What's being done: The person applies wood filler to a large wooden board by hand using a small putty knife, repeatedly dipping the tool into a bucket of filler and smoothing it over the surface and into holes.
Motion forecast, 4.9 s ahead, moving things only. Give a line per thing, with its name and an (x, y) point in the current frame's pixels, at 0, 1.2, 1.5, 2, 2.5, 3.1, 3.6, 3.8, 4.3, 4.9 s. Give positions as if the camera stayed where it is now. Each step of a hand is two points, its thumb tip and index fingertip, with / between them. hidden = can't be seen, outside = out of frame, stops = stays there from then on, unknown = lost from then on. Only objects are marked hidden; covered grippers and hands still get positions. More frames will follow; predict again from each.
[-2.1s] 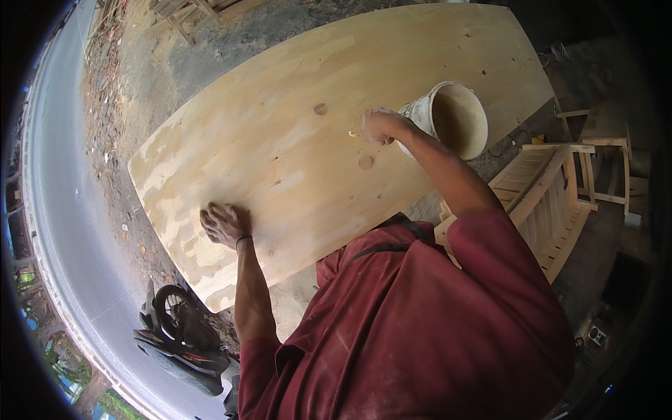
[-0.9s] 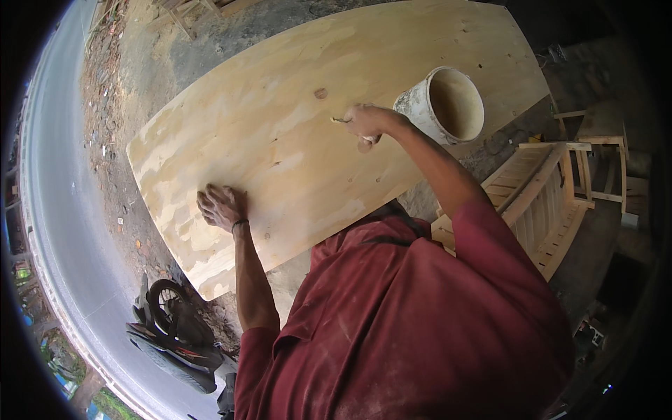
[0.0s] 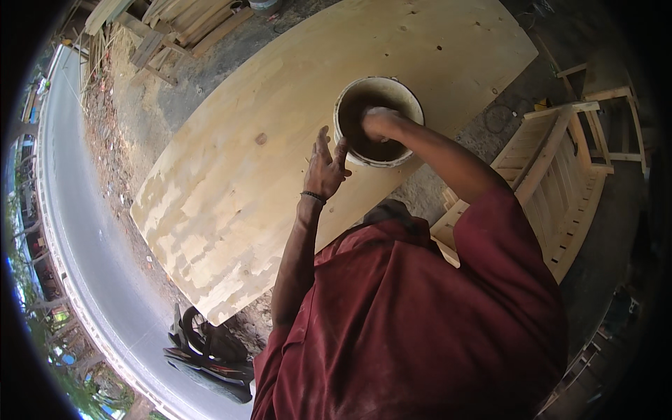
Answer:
left hand: (341, 138)/(326, 131) (364, 143)/(342, 125) (363, 139)/(342, 118) (364, 140)/(344, 119) (365, 144)/(343, 121) (365, 147)/(343, 122) (366, 143)/(343, 120) (369, 138)/(345, 120) stops
right hand: (367, 127)/(368, 125) (383, 128)/(378, 122) (382, 119)/(383, 117) (375, 123)/(372, 113) (368, 121)/(366, 116) (388, 133)/(390, 133) (393, 104)/(398, 103) (397, 114)/(404, 115) (400, 102)/(404, 102) (404, 111)/(407, 109)

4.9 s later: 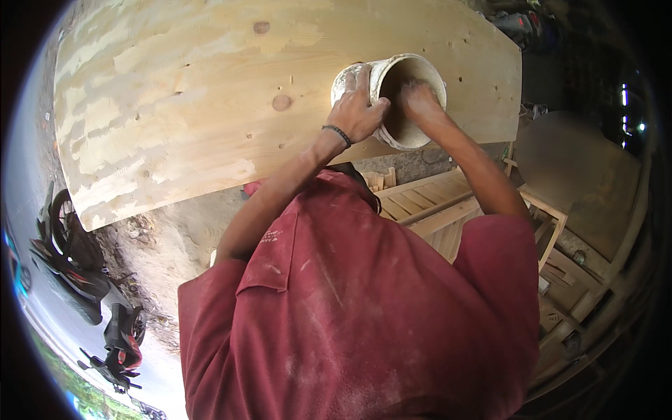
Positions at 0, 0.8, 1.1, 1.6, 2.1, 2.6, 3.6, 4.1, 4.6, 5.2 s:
white bucket of wood filler: (393, 102) (307, 78) (197, 84) (191, 93) stops
small putty knife: hidden (449, 78) (365, 51) (336, 48) (366, 49) (403, 57) (428, 48) (417, 39) (422, 40) (423, 51)
left hand: (379, 100)/(364, 68) (270, 99)/(266, 69) (166, 119)/(162, 101) (143, 161)/(160, 153) (242, 224)/(240, 224) (277, 239)/(275, 234) (317, 230)/(311, 228) (323, 230)/(317, 228) (325, 227)/(319, 226) (252, 197)/(253, 194)
right hand: (405, 101)/(407, 100) (468, 81)/(453, 85) (372, 59)/(368, 51) (324, 54)/(328, 55) (359, 60)/(363, 61) (401, 63)/(402, 65) (424, 55)/(428, 56) (414, 43)/(416, 43) (422, 47)/(423, 42) (419, 54)/(421, 56)

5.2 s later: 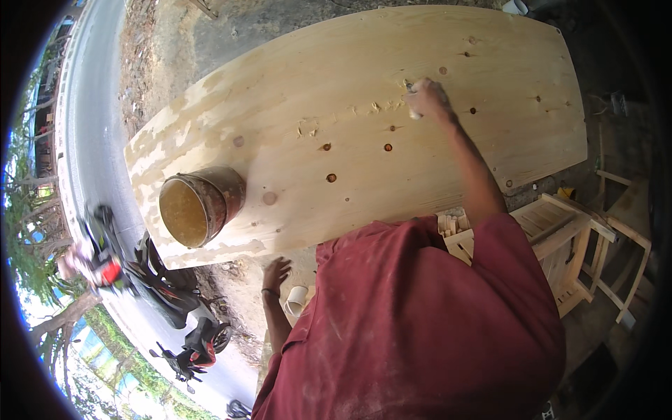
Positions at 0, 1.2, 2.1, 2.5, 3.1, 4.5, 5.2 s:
small putty knife: (413, 92) (353, 95) (294, 102) (314, 86) (382, 94) (309, 71) (310, 65)
left hand: (277, 261)/(282, 257) (279, 233)/(260, 242) (263, 237)/(262, 250) (264, 233)/(260, 249) (259, 233)/(258, 248) (264, 245)/(264, 251) (262, 242)/(262, 251)
right hand: (407, 100)/(415, 99) (350, 96)/(357, 92) (293, 118)/(299, 112) (327, 85)/(323, 85) (374, 88)/(381, 83) (305, 76)/(314, 68) (310, 74)/(316, 67)

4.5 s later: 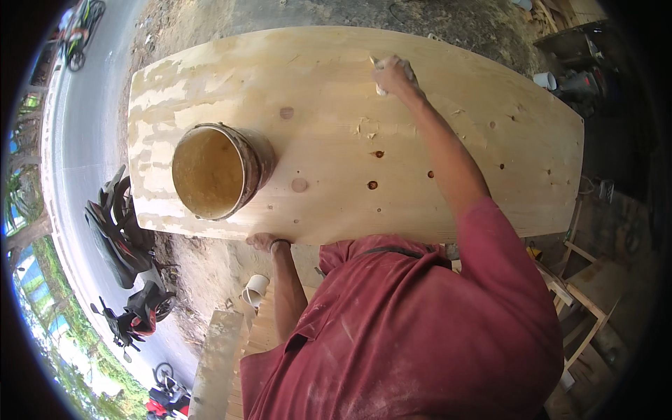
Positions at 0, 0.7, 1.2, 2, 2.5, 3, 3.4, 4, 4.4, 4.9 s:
small putty knife: (379, 73) (383, 69) (386, 70) (387, 77) (379, 51) (389, 36) (387, 30) (388, 49) (379, 35) (399, 63)
right hand: (375, 77)/(383, 73) (381, 77)/(386, 73) (385, 75)/(391, 70) (382, 74)/(389, 73) (378, 53)/(380, 49) (398, 41)/(395, 39) (394, 37)/(397, 38) (397, 51)/(390, 46) (391, 35)/(389, 33) (405, 69)/(405, 63)

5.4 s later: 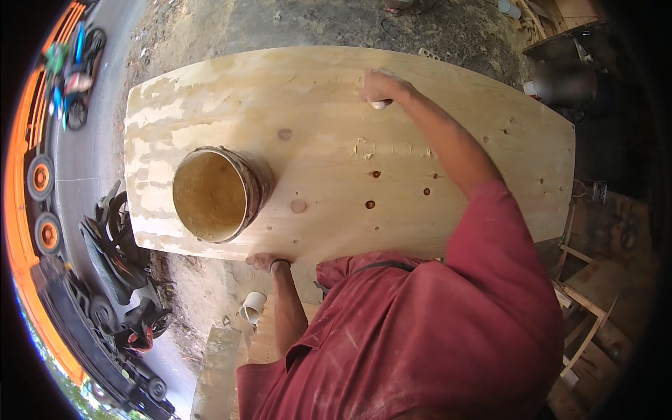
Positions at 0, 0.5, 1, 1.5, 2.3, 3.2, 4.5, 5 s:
small putty knife: (373, 98) (396, 81) (416, 92) (442, 103) (473, 105) (455, 98) (395, 95) (459, 114)
left hand: (260, 247)/(255, 255) (260, 247)/(254, 256) (258, 246)/(253, 255) (265, 237)/(252, 254) (270, 233)/(254, 253) (258, 247)/(252, 255) (259, 244)/(253, 254) (262, 241)/(252, 255)
right hand: (368, 97)/(378, 94) (393, 86)/(398, 86) (413, 96)/(415, 94) (438, 100)/(441, 94) (465, 107)/(466, 105) (447, 83)/(451, 93) (406, 100)/(401, 99) (462, 117)/(452, 112)

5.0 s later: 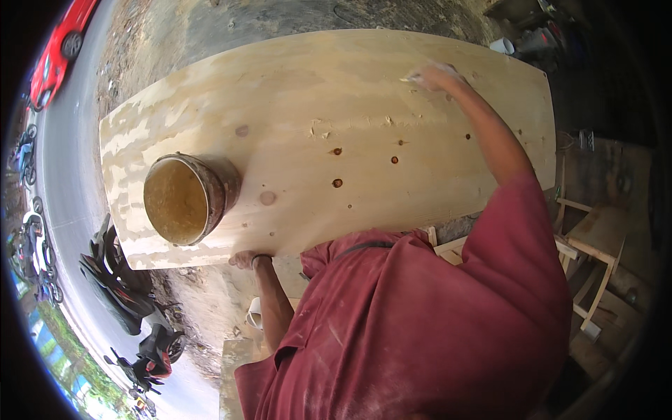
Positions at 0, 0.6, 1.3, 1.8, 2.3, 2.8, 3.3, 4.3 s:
small putty knife: (415, 79) (444, 139) (417, 128) (366, 137) (317, 152) (330, 139) (312, 155) (343, 171)
left hand: (246, 242)/(239, 258) (242, 242)/(237, 255) (240, 238)/(239, 250) (209, 267)/(208, 263) (148, 221)/(148, 208) (154, 220)/(153, 208) (153, 219)/(154, 208) (152, 198)/(149, 186)
right hand: (418, 81)/(408, 78) (452, 136)/(451, 132) (410, 120)/(415, 127) (360, 127)/(369, 138) (310, 147)/(320, 150) (320, 130)/(328, 138) (304, 149)/(312, 153) (340, 172)/(346, 168)

